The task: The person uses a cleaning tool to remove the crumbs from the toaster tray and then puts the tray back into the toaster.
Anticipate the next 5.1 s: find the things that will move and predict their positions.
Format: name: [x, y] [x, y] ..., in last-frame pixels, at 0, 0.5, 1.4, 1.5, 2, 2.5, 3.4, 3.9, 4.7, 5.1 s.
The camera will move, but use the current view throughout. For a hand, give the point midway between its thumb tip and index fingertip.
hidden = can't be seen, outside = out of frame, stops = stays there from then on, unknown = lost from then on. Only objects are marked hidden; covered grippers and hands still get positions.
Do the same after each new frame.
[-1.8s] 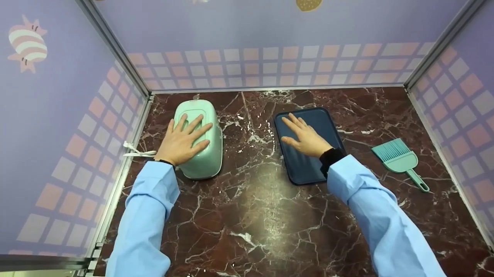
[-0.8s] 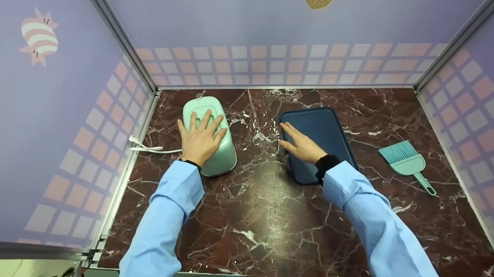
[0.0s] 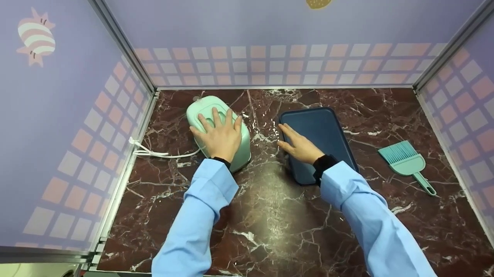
left hand: [232, 110] [231, 112] [236, 117] [236, 116] [236, 115] [234, 112] [237, 118] [235, 114] [233, 109] [232, 109]

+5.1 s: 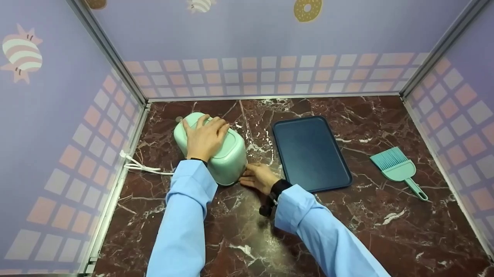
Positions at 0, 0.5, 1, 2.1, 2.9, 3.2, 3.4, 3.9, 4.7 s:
right hand: [242, 162] [239, 166] [242, 160] [245, 155] [244, 154] [246, 155] [247, 157] [253, 159] [261, 163]

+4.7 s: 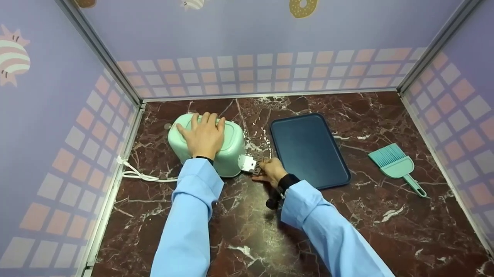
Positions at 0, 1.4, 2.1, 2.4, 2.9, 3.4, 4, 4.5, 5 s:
metal crumb tray: [249, 164] [254, 165] [256, 166] [258, 165] [261, 165] [264, 164] [268, 163] [272, 162] [277, 157]
right hand: [258, 162] [269, 165] [270, 164] [273, 164] [279, 162] [284, 162] [289, 162] [292, 161] [296, 157]

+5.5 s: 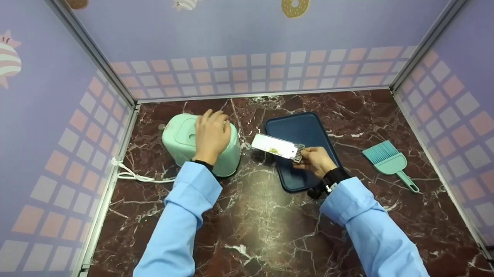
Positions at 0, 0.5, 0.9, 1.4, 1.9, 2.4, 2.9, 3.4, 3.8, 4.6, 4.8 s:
metal crumb tray: [276, 147] [282, 141] [283, 140] [280, 139] [276, 140] [274, 141] [273, 141] [275, 141] [276, 140] [283, 138] [284, 138]
left hand: [226, 117] [282, 157] [285, 162] [285, 156] [285, 155] [285, 155] [282, 156] [281, 159] [277, 157] [273, 150] [271, 149]
right hand: [295, 150] [300, 146] [301, 145] [299, 145] [294, 147] [291, 148] [290, 149] [293, 148] [290, 151] [285, 156] [283, 157]

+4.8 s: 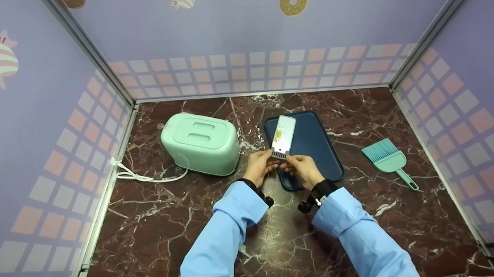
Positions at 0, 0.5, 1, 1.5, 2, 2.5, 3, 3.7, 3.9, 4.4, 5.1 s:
metal crumb tray: [283, 137] [287, 138] [289, 138] [289, 140] [288, 143] [288, 145] [285, 145] stops
left hand: [270, 148] [268, 145] [269, 145] [267, 145] [266, 144] [264, 143] [259, 142] stops
right hand: [282, 156] [278, 158] [275, 158] [273, 158] [267, 159] [268, 162] [299, 153] [376, 144] [393, 150] [396, 166] [395, 167]

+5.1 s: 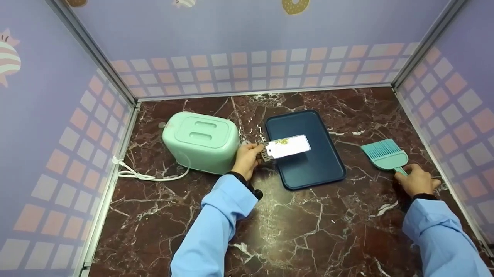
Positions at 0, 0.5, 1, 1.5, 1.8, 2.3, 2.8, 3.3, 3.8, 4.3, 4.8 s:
teal hand brush: [390, 159] [392, 147] [388, 149] [382, 149] [381, 150] [382, 143] [358, 122] [316, 115] [297, 119] [296, 123] [308, 122]
right hand: [397, 167] [402, 146] [405, 130] [390, 131] [388, 133] [390, 127] [366, 107] [324, 99] [304, 104] [303, 107] [315, 106]

